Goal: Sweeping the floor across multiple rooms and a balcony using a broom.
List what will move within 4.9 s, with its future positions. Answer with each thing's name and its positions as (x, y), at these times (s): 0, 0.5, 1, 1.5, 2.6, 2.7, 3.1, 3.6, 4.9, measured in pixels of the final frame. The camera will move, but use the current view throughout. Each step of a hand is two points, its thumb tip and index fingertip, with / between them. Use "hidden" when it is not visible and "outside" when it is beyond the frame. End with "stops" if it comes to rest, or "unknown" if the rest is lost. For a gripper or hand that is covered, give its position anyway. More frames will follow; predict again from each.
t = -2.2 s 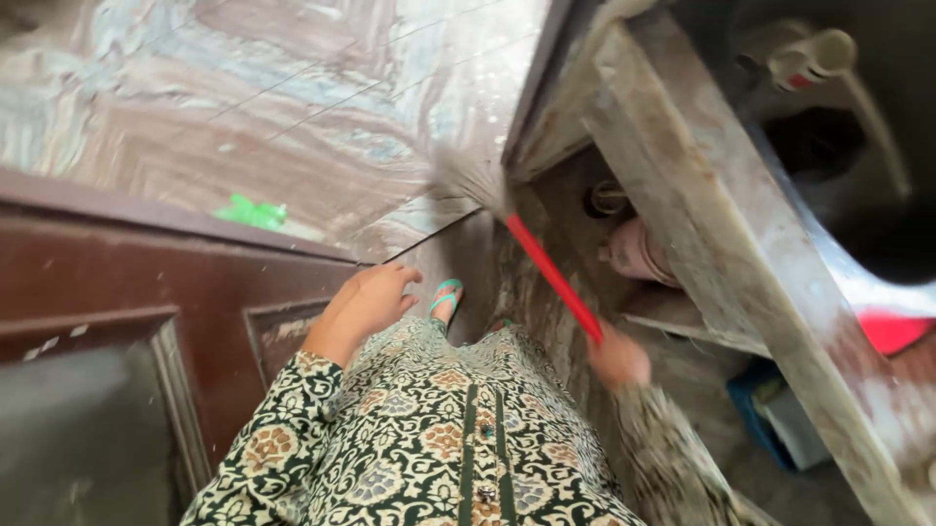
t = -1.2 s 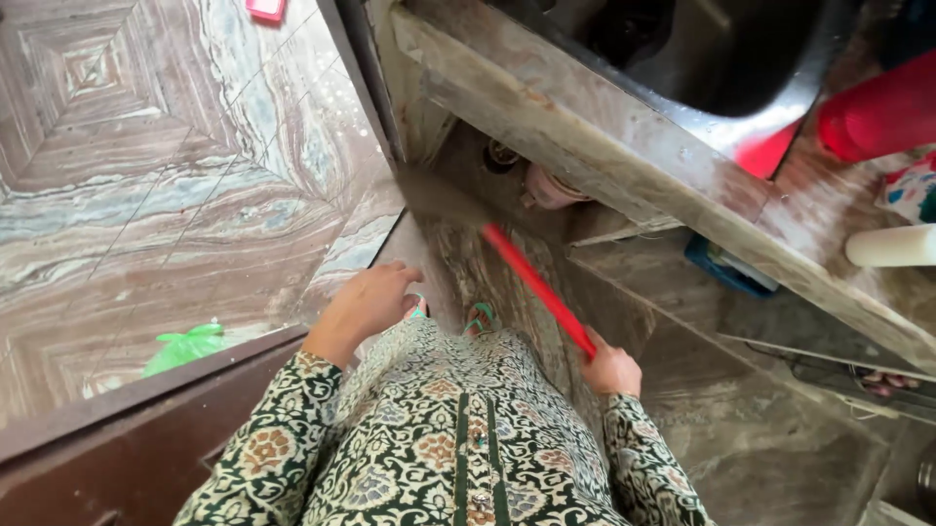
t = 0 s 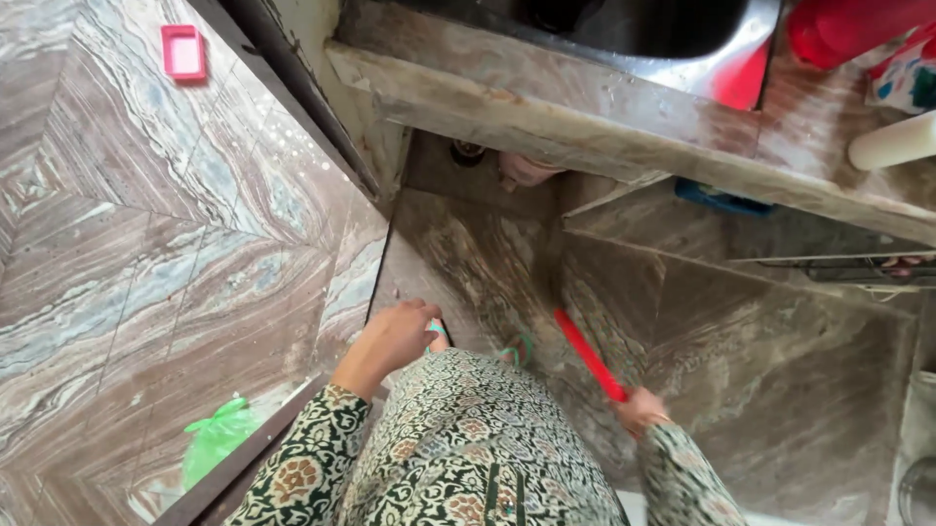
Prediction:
grass broom with red handle: (562, 316) (353, 334) (409, 273) (381, 365) (498, 271) (448, 270) (410, 306) (296, 333) (74, 263)
left hand: (430, 337)/(435, 322) (417, 350)/(421, 331) (338, 352)/(332, 334) (300, 369)/(290, 351) (448, 347)/(439, 323) (447, 354)/(440, 331) (438, 385)/(428, 366) (366, 396)/(354, 385) (237, 382)/(222, 369)
right hand: (604, 401)/(618, 398) (460, 354)/(451, 334) (536, 316)/(527, 290) (470, 332)/(457, 311) (560, 321)/(577, 309) (539, 319)/(545, 306) (540, 333)/(548, 322) (427, 295)/(434, 296) (119, 127)/(106, 150)

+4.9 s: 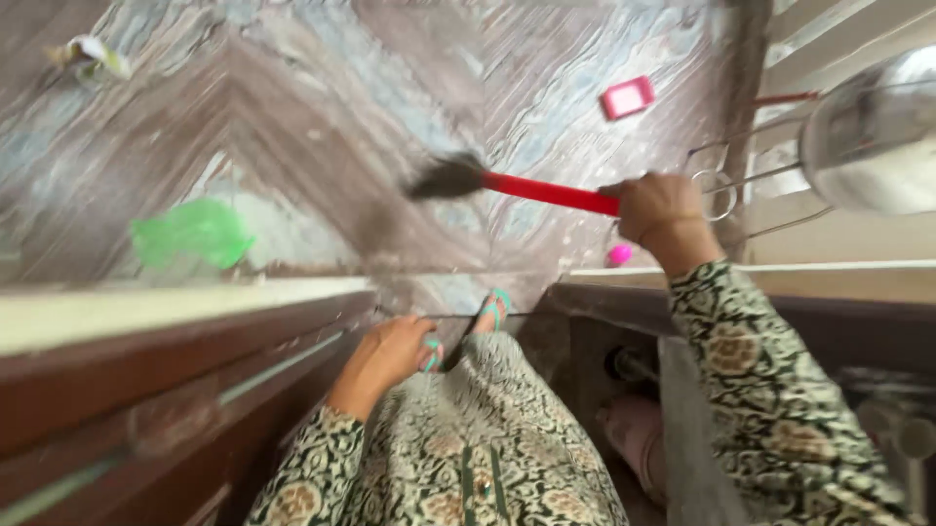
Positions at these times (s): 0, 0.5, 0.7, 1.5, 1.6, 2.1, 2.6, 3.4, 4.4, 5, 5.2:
grass broom with red handle: (493, 181) (623, 224) (521, 228) (514, 172) (569, 187) (455, 214) (436, 174) (488, 161) (737, 65) (635, 53) (581, 49)
small pink plastic tray: (627, 98) (627, 98) (627, 98) (627, 98) (627, 98) (627, 98) (627, 98) (627, 98) (627, 98) (563, 71) (497, 54)
left hand: (426, 349)/(431, 326) (448, 311)/(444, 294) (459, 313)/(463, 293) (452, 236)/(455, 222) (453, 235)/(462, 215) (427, 252)/(428, 236) (454, 221)/(457, 210) (454, 201)/(460, 185) (515, 78)/(517, 66) (485, 94)/(493, 82) (516, 39)/(522, 31)
right hand: (629, 209)/(599, 191) (624, 198)/(636, 200) (554, 217)/(555, 219) (582, 313)/(593, 288) (600, 313)/(612, 298) (484, 289)/(493, 278) (528, 292)/(527, 271) (515, 235)/(515, 235) (678, 147)/(694, 158) (639, 135)/(649, 140) (605, 133)/(611, 139)

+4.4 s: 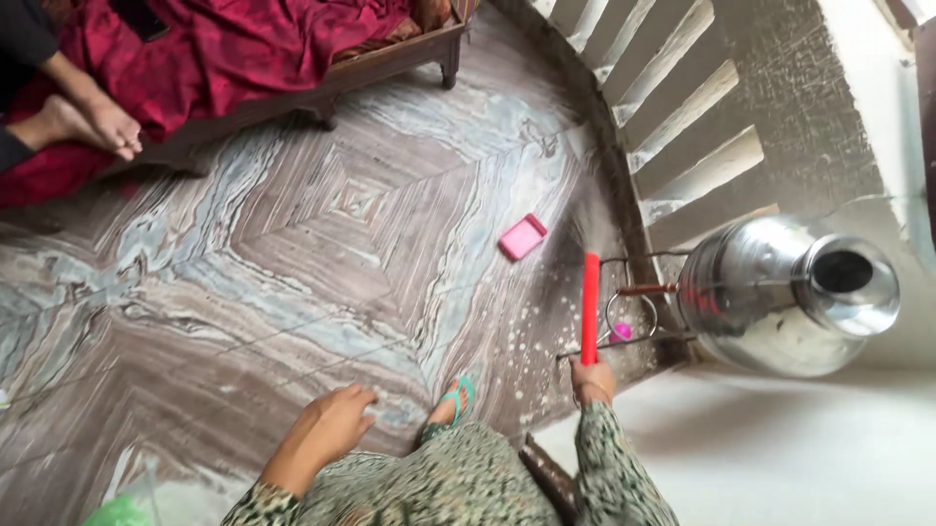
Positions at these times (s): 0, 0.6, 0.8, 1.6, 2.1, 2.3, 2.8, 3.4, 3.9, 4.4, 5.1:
grass broom with red handle: (592, 260) (500, 258) (447, 276) (482, 263) (478, 131) (556, 145) (463, 97) (475, 26) outside (541, 36) outside
small pink plastic tray: (522, 237) (453, 234) (385, 245) (293, 267) (293, 267) (293, 267) (293, 267) hidden hidden hidden hidden
left hand: (370, 417)/(370, 396) (351, 422)/(358, 395) (360, 371)/(366, 352) (357, 264)/(367, 252) (381, 215)/(387, 206) (397, 185)/(402, 178) (434, 92)/(438, 86) (463, 42)/(467, 38) outside outside outside
right hand: (571, 355)/(591, 354) (532, 340)/(545, 334) (498, 355)/(508, 353) (467, 340)/(486, 340) (516, 248)/(535, 234) (556, 233)/(575, 229) (491, 157)/(494, 156) (565, 54)/(557, 55) (510, 19)/(515, 22) (508, 76)/(505, 84) outside

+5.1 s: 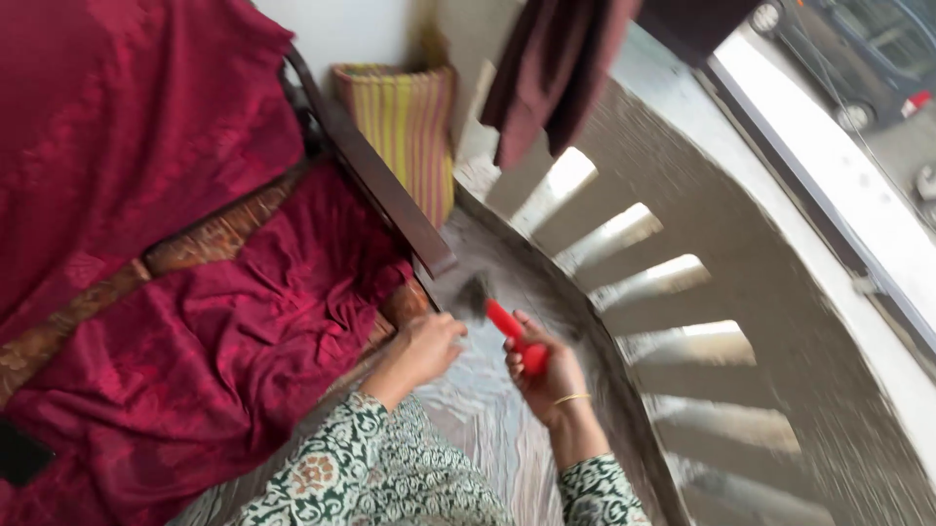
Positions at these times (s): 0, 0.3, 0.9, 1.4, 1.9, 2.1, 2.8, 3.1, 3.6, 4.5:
grass broom with red handle: (493, 310) (408, 174) (420, 199) (417, 198) (415, 196) (414, 195) (531, 322) (542, 330) (560, 376) outside
yellow and pink striped bag: (401, 139) (401, 139) (413, 152) (423, 162) (400, 64) (392, 24) (412, 123) (406, 137) stops
left hand: (461, 349)/(464, 337) (383, 167)/(378, 149) (365, 87)/(351, 57) (392, 90)/(374, 82) outside outside (376, 94)/(360, 79) (463, 234)/(463, 211) (511, 378)/(530, 360) outside
right hand: (527, 336)/(521, 311) (472, 153)/(461, 163) (485, 218)/(473, 226) unknown

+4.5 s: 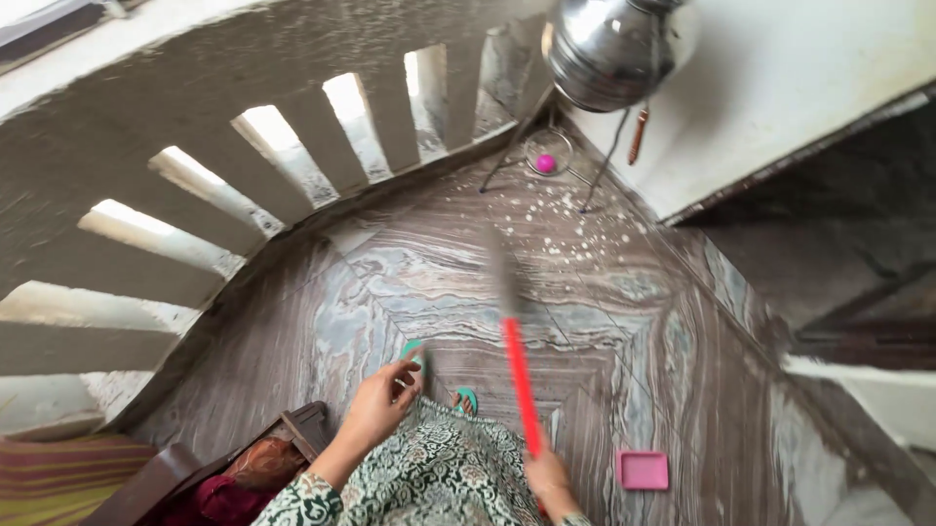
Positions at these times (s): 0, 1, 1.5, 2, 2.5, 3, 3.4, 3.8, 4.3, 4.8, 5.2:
grass broom with red handle: (510, 323) (633, 311) (669, 163) (654, 216) (790, 404) (695, 245) (720, 284) (834, 410) (584, 341) (724, 465) (805, 435)
left hand: (417, 388)/(416, 369) (451, 280)/(458, 267) (550, 263)/(558, 246) (599, 261)/(597, 249) (658, 258)/(660, 247) (636, 283)/(642, 274) (587, 272)/(593, 263) (608, 296)/(615, 289) (669, 331)/(681, 329) (675, 342)/(685, 343) (758, 372)/(765, 369)
right hand: (529, 447)/(540, 424) (616, 350)/(611, 357) (718, 273)/(718, 257) (672, 277)/(671, 278) (731, 398)/(724, 408) (685, 352)/(679, 347) (698, 326)/(694, 329) (746, 418)/(742, 423) (587, 426)/(585, 415) (671, 515)/(664, 525) (720, 493)/(730, 499)

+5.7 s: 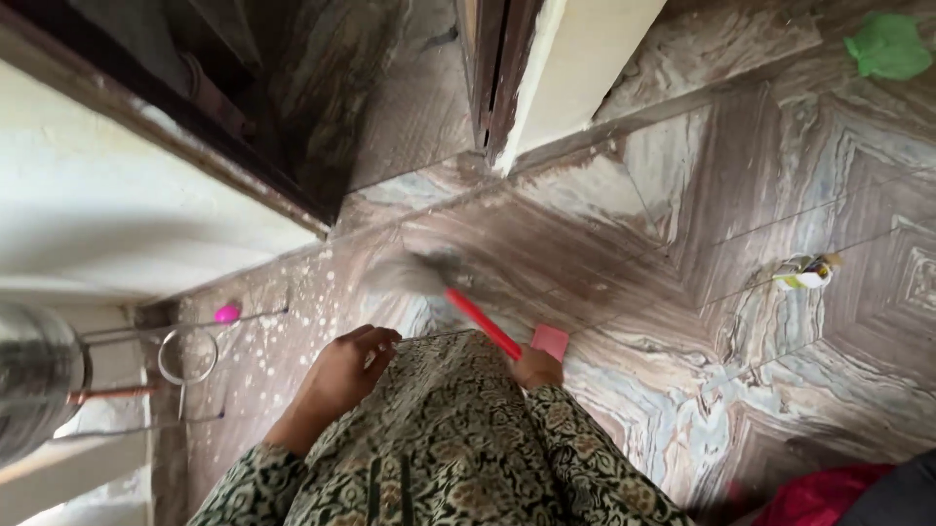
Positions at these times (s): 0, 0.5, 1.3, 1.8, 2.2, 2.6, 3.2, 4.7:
grass broom with red handle: (452, 295) (544, 199) (420, 95) (506, 175) (447, 274) (564, 188) (540, 283) (370, 330)
left hand: (389, 352)/(395, 338) (414, 216)/(423, 208) (306, 133)/(319, 131) (390, 144)/(403, 142) (402, 167)/(416, 166) (386, 161)/(401, 158) (462, 166)/(475, 162) (529, 219)/(533, 228)
right hand: (510, 358)/(512, 347) (517, 273)/(521, 280) (405, 97)/(405, 103) (450, 245)/(468, 250) (464, 329)/(467, 311) (548, 256)/(556, 259) (538, 398)/(549, 408) (334, 254)/(324, 243)

